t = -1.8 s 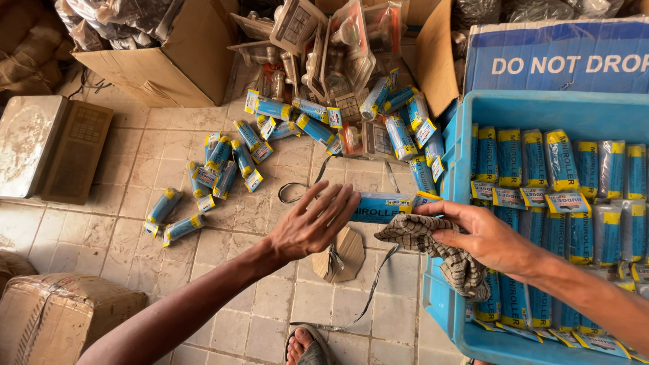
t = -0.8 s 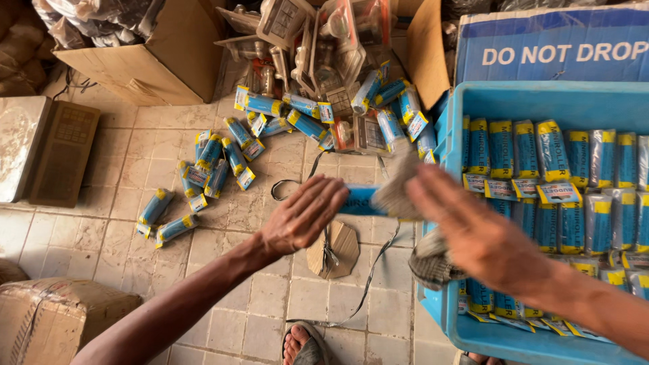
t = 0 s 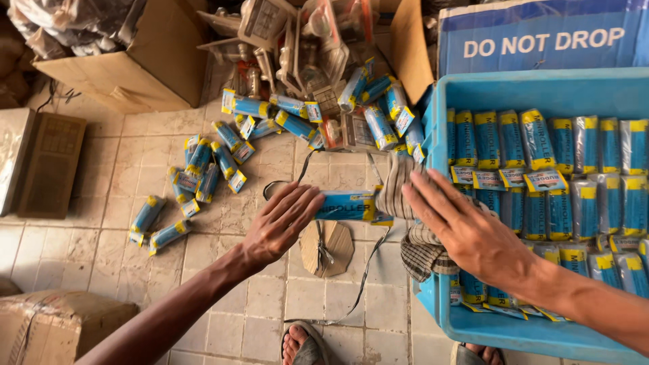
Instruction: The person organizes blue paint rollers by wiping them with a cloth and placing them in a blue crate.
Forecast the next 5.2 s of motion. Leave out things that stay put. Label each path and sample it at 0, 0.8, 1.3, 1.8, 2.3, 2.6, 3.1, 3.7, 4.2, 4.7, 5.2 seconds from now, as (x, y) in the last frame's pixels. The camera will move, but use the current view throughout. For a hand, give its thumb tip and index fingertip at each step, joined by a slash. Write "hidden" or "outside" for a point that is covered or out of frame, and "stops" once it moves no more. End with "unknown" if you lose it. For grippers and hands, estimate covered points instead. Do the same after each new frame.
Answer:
checked cloth: (414, 223) (417, 223) (436, 235) (413, 264) (439, 263) stops
packaged blue paint roller: (347, 206) (347, 198) (340, 195) (373, 212) (546, 223) (615, 151) (565, 137) (548, 141) (531, 134) stops
left hand: (311, 217)/(320, 197) (307, 215)/(324, 192) (294, 210)/(308, 192) (323, 220)/(342, 201) (445, 202)/(478, 189) (530, 139)/(576, 111) (516, 174)/(526, 134) (504, 188)/(516, 147) (505, 175)/(513, 144) (386, 160)/(395, 147) (388, 143)/(403, 119)
right hand: (457, 211)/(406, 191) (462, 210)/(405, 195) (501, 246)/(438, 221) (434, 293)/(419, 251) (483, 255)/(485, 195) (551, 190)/(585, 143) (521, 175)/(535, 145) (512, 182)/(526, 144) (534, 171)/(535, 135) (439, 157)/(433, 145) (391, 170)/(401, 143)

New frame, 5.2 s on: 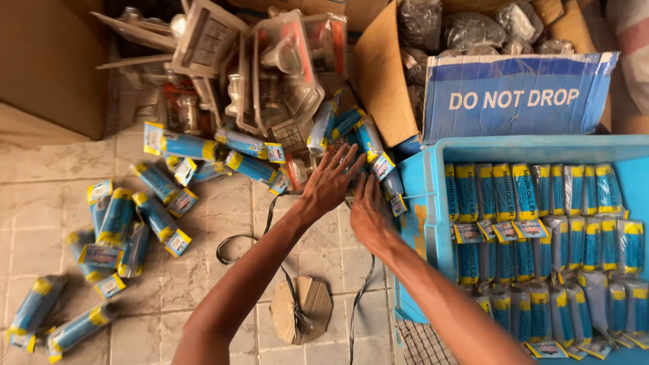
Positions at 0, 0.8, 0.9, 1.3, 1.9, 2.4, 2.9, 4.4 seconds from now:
checked cloth: (426, 345) (426, 345) (426, 345) (426, 345) (426, 345) (409, 322) (401, 298) (420, 305)
packaged blue paint roller: (342, 177) (323, 187) (321, 211) (361, 302) (371, 282) (352, 262) hidden (346, 288)
left hand: (350, 178)/(367, 155) (321, 199)/(335, 182) (317, 230)/(333, 204) (324, 319)/(361, 317) (335, 274)/(345, 260) (310, 259)/(324, 240) (339, 292)/(348, 273) (318, 287)/(333, 268)
right hand: (353, 204)/(363, 177) (346, 227)/(341, 197) (362, 238)/(356, 198) (371, 292)/(361, 263) (393, 292)/(395, 269) (422, 325)/(395, 317) (404, 309)/(359, 302) (433, 325)/(393, 325)

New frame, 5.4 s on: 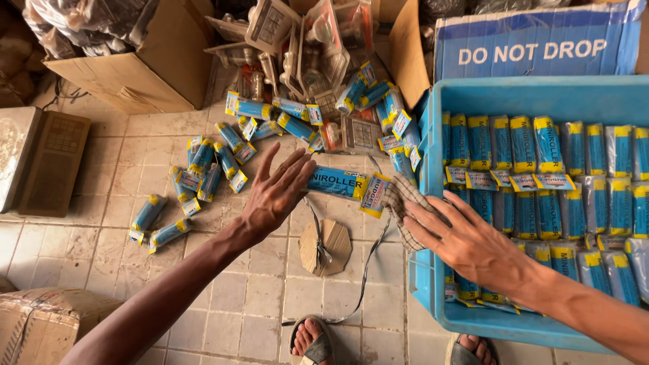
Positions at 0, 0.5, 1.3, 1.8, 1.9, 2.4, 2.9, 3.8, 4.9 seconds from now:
checked cloth: (416, 213) (408, 212) (431, 221) (437, 224) (402, 215) (431, 211) (432, 198) (448, 213) (443, 267)
packaged blue paint roller: (337, 182) (339, 174) (370, 197) (369, 196) (366, 197) (356, 200) (354, 201) (349, 201) (472, 221)
left hand: (313, 184)/(316, 164) (314, 174)/(318, 154) (338, 194)/(349, 180) (337, 198)/(348, 178) (351, 212)/(351, 211) (324, 196)/(335, 186) (319, 197)/(333, 185) (312, 199)/(324, 184) (424, 216)/(435, 194)
right hand: (443, 233)/(401, 223) (434, 230)/(403, 221) (427, 201)/(410, 190) (436, 209)/(413, 177) (405, 232)/(354, 211) (430, 218)/(397, 196) (440, 203)/(414, 181) (473, 215)/(435, 196) (506, 254)/(484, 247)

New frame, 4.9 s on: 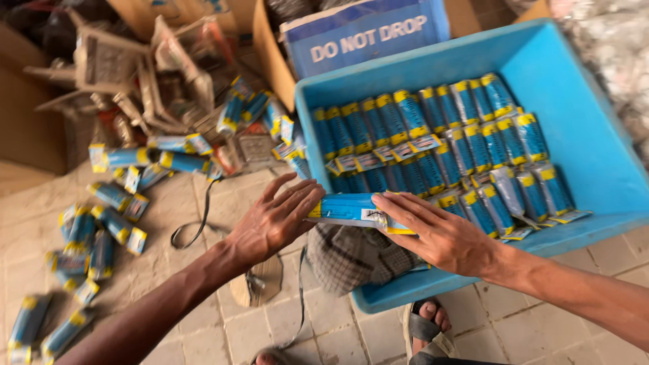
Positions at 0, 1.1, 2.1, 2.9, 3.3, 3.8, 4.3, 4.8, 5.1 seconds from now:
checked cloth: (355, 259) (355, 259) (355, 259) (355, 259) (355, 259) (355, 259) (355, 259) (331, 223) (339, 251)
packaged blue paint roller: (350, 210) (434, 111) (422, 106) stops
packaged blue paint roller: (231, 109) (231, 109) (231, 109) (231, 109) (249, 116) (245, 156) (266, 180) (237, 210) (260, 199)
left hand: (320, 216)/(321, 192) (421, 133)/(429, 103) (398, 147)/(401, 117) (242, 145)/(239, 139) (259, 135)/(241, 122) (251, 180)/(235, 147) (237, 192)/(241, 170) (198, 221)/(193, 197) (226, 201)/(222, 186)
right hand: (396, 225)/(378, 226) (422, 147)/(426, 120) (416, 147)/(418, 116) (285, 145)/(275, 136) (266, 119)/(244, 105) (276, 153)/(247, 135) (283, 195)/(271, 167) (347, 235)/(332, 234) (342, 260)/(347, 244)

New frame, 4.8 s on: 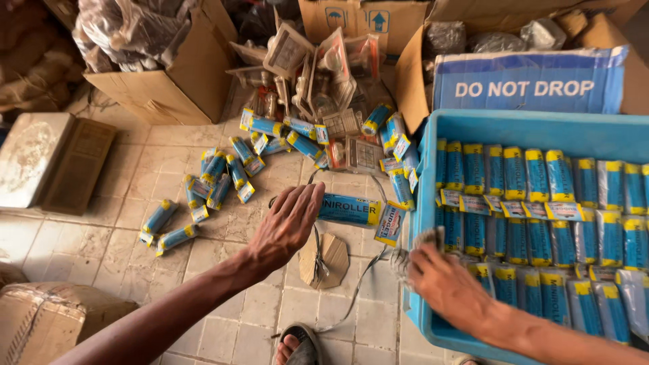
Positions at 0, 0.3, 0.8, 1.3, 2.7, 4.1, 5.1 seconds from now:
checked cloth: (416, 255) (434, 287) (401, 241) (405, 230) (428, 247) (394, 243) (406, 240)
packaged blue paint roller: (348, 210) (369, 208) (362, 221) (354, 234) (375, 217) hidden hidden
left hand: (312, 206)/(321, 186) (338, 199)/(344, 185) (354, 246)/(360, 238) (339, 236)/(349, 221) (347, 232)/(350, 200) (339, 239)/(345, 231) (342, 242)/(351, 235)
right hand: (427, 274)/(412, 266) (432, 296)/(441, 283) (398, 265)/(374, 242) (416, 258)/(380, 238) (442, 247)/(434, 242) (398, 254)/(349, 237) (391, 254)/(360, 231)

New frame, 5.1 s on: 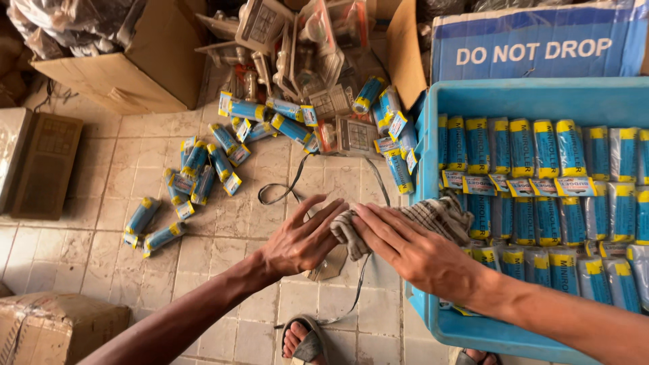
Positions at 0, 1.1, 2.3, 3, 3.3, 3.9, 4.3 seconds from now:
checked cloth: (406, 225) (419, 201) (426, 291) stops
packaged blue paint roller: hidden (358, 213) (369, 220) (555, 220) (613, 175) (566, 161) (543, 163)
left hand: (337, 235)/(346, 225) (321, 221)/(328, 204) (343, 233)/(340, 207) (549, 189)/(583, 182) (606, 148)/(632, 146) (554, 174)/(580, 145) (545, 172)/(564, 143)
right hand: (392, 244)/(356, 222) (437, 214)/(411, 195) (436, 272)/(410, 253) (553, 249)/(564, 204) (592, 207)/(620, 163) (550, 185)/(570, 154) (516, 188)/(548, 155)

